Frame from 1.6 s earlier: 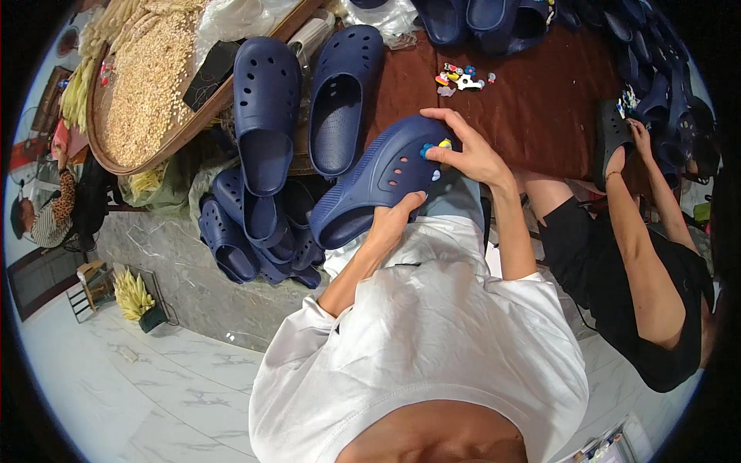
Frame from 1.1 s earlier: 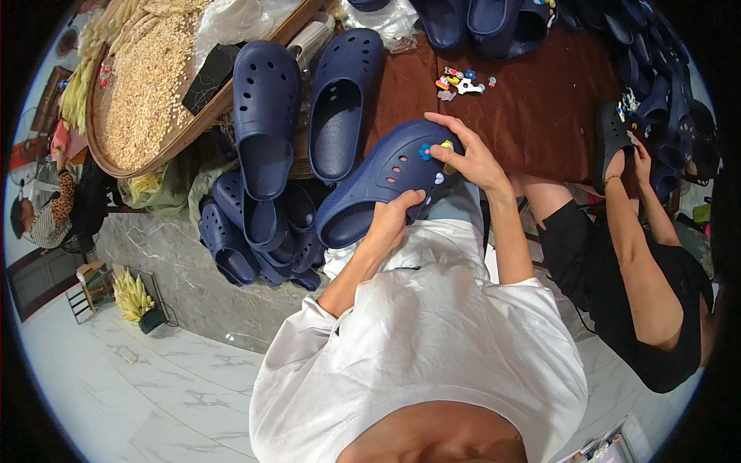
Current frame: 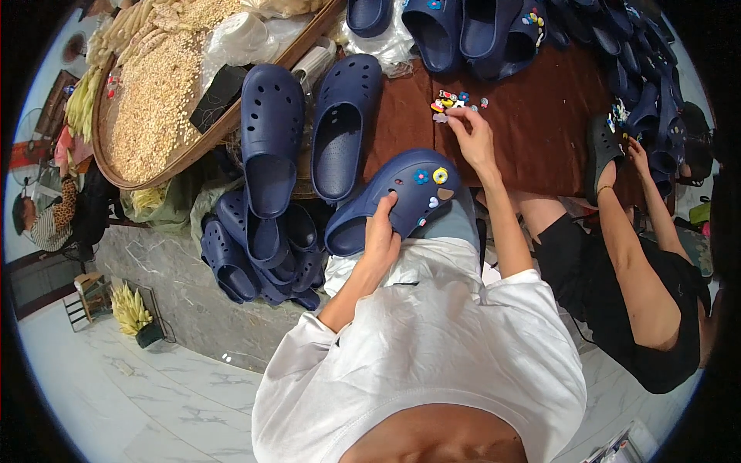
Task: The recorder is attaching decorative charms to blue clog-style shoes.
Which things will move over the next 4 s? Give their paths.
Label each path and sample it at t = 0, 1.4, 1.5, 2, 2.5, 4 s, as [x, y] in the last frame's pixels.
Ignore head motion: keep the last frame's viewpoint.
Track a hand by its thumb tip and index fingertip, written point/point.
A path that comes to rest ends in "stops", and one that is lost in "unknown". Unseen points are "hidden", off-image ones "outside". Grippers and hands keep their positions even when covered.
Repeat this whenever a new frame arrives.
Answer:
navy blue clog: [394, 199] [379, 203] [376, 205] [375, 207] [372, 207] [383, 206]
pink and yellow cake charm: [438, 105] [413, 182] [414, 187] [415, 194] hidden [412, 185]
left hand: [391, 194]/[394, 188] [403, 192]/[410, 185] [408, 196]/[409, 185] [416, 196]/[411, 186] [413, 198]/[412, 190] [398, 205]/[408, 189]
right hand: [449, 119]/[448, 112] [420, 175]/[418, 169] [418, 179]/[417, 171] [420, 188]/[424, 182] [422, 194]/[426, 187] [417, 191]/[415, 177]

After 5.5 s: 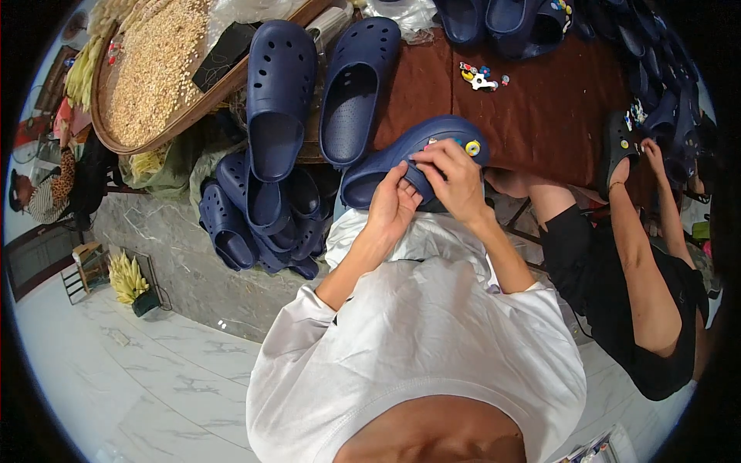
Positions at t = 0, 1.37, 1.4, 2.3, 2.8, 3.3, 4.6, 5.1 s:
navy blue clog: [408, 160] [442, 153] [443, 152] [483, 144] [489, 131] [488, 67] outside outside
pink and yellow cake charm: hidden [411, 140] [410, 138] [406, 129] [405, 129] [409, 87] hidden hidden
small lilac charm: hidden [400, 154] [400, 154] [395, 149] [396, 149] [405, 109] hidden hidden
blue flower charm: hidden [431, 130] [430, 129] [427, 115] [422, 112] [420, 66] hidden hidden
left hand: [401, 163]/[411, 161] [396, 151]/[403, 150] [395, 151]/[404, 149] [389, 148]/[404, 141] [391, 148]/[407, 142] [396, 119]/[413, 114] [415, 162]/[418, 134] [372, 125]/[372, 104]
right hand: [425, 164]/[422, 156] [454, 178]/[453, 174] [456, 178]/[456, 175] [460, 130]/[476, 108] [449, 146]/[473, 118] [423, 176]/[441, 146] [473, 21]/[471, 13] [471, 115]/[472, 102]

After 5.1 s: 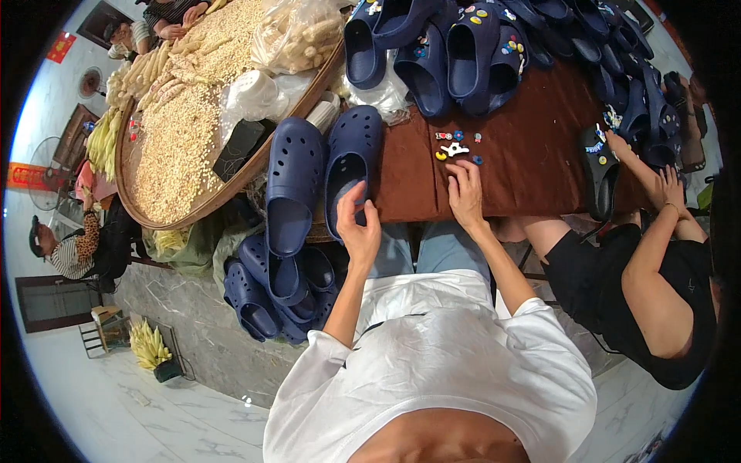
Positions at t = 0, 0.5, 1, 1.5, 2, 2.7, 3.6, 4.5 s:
navy blue clog: [353, 166] [355, 159] [352, 163] [380, 178] [384, 192] [387, 203] [389, 209] [388, 211]
large white cartoon charm: [455, 149] [450, 151] [449, 151] [446, 165] [413, 193] [408, 204] stops
left hand: [367, 203]/[364, 186] [341, 171]/[347, 163] [345, 143]/[349, 147] [369, 174]/[375, 174] [397, 201]/[398, 195] [403, 208]/[390, 202] [415, 219]/[404, 203] [410, 222]/[395, 206]
right hand: [453, 178]/[452, 165] [453, 160]/[453, 145] [454, 156]/[456, 152] [452, 163]/[451, 162] [423, 186]/[413, 184] [420, 201]/[416, 195] [423, 199]/[425, 196] [437, 166]/[444, 154]

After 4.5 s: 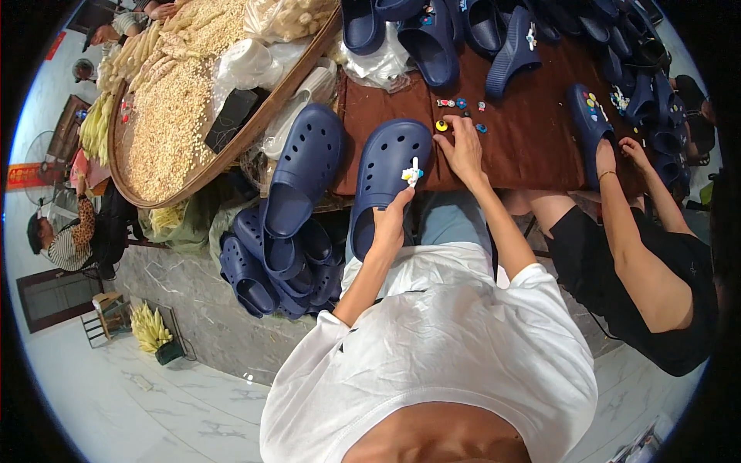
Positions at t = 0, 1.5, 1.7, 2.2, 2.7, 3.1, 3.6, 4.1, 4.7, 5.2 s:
navy blue clog: [388, 179] [384, 202] [385, 190] [396, 167] [402, 161] [397, 152] [389, 170] [389, 184] [393, 175] [409, 162]
large white cartoon charm: [412, 174] [417, 189] [423, 185] [444, 172] [446, 166] [423, 152] [418, 171] [405, 207] [417, 175] [428, 146]
yellow ring charm: [441, 125] [423, 160] [433, 156] [461, 143] [464, 141] [432, 130] [428, 157] [425, 184] [425, 153] [429, 125]
left hand: [410, 191]/[394, 175] [416, 204]/[410, 190] [422, 201]/[413, 187] [440, 189]/[432, 175] [440, 178]/[432, 163] [419, 163]/[422, 153] [408, 174]/[408, 164] [359, 197]/[369, 183] [388, 166]/[393, 153] [402, 146]/[408, 139]
right hand: [439, 134]/[446, 122] [424, 160]/[426, 152] [435, 155]/[439, 137] [461, 139]/[454, 116] [466, 136]/[460, 119] [438, 117]/[442, 109] [426, 141]/[439, 126] [453, 164]/[452, 151] [453, 148]/[453, 135] [453, 151]/[454, 141]

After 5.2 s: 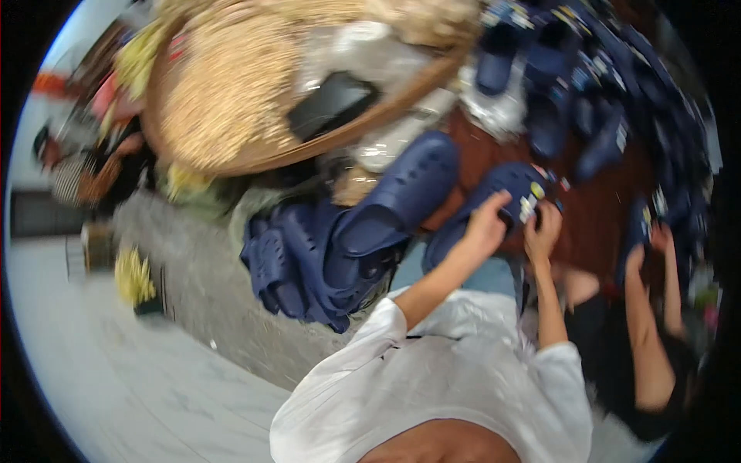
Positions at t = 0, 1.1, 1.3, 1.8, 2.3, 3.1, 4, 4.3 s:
navy blue clog: [492, 208] [477, 200] stops
right hand: [535, 214]/[539, 206] [533, 210]/[536, 204] [532, 209]/[535, 204] [532, 210]/[534, 204] [533, 209]/[535, 202] [538, 210]/[540, 204] [548, 196]/[550, 190] [544, 180]/[549, 172]

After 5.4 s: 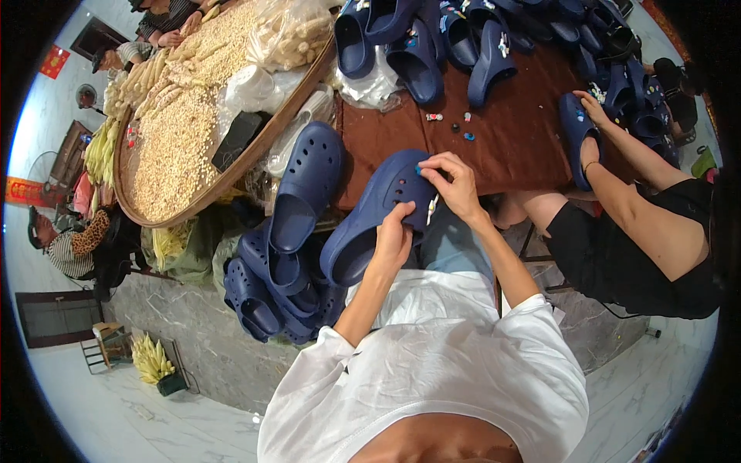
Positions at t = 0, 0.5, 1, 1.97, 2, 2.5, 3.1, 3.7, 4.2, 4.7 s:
navy blue clog: [380, 212] [371, 221] [379, 222] [382, 215] [383, 212] [396, 202] stops
large white cartoon charm: [432, 208] [427, 228] [428, 237] [422, 226] [421, 223] [422, 215] [420, 216] hidden hidden [422, 222]
blue flower charm: [419, 170] [426, 193] [426, 195] [421, 188] [422, 187] [424, 179] [423, 181] [425, 183] stops
red and white charm: [434, 117] [434, 117] [434, 117] [434, 117] [434, 117] [434, 117] [415, 138] [392, 192] [392, 192] [395, 199]
left hand: [408, 206]/[409, 192] [408, 230]/[408, 219] [402, 234]/[405, 213] [396, 220]/[394, 207] [394, 215]/[393, 204] [377, 208]/[379, 204] [381, 205]/[384, 200] [388, 200]/[392, 199] [394, 196]/[394, 196] [398, 198]/[391, 193]
right hand: [426, 173]/[425, 167] [426, 195]/[422, 164] [425, 200]/[423, 175] [424, 190]/[426, 164] [424, 188]/[427, 162] [439, 131]/[439, 120] [417, 148]/[421, 142] [407, 204]/[401, 193] [407, 216]/[401, 206] [435, 217]/[430, 209]

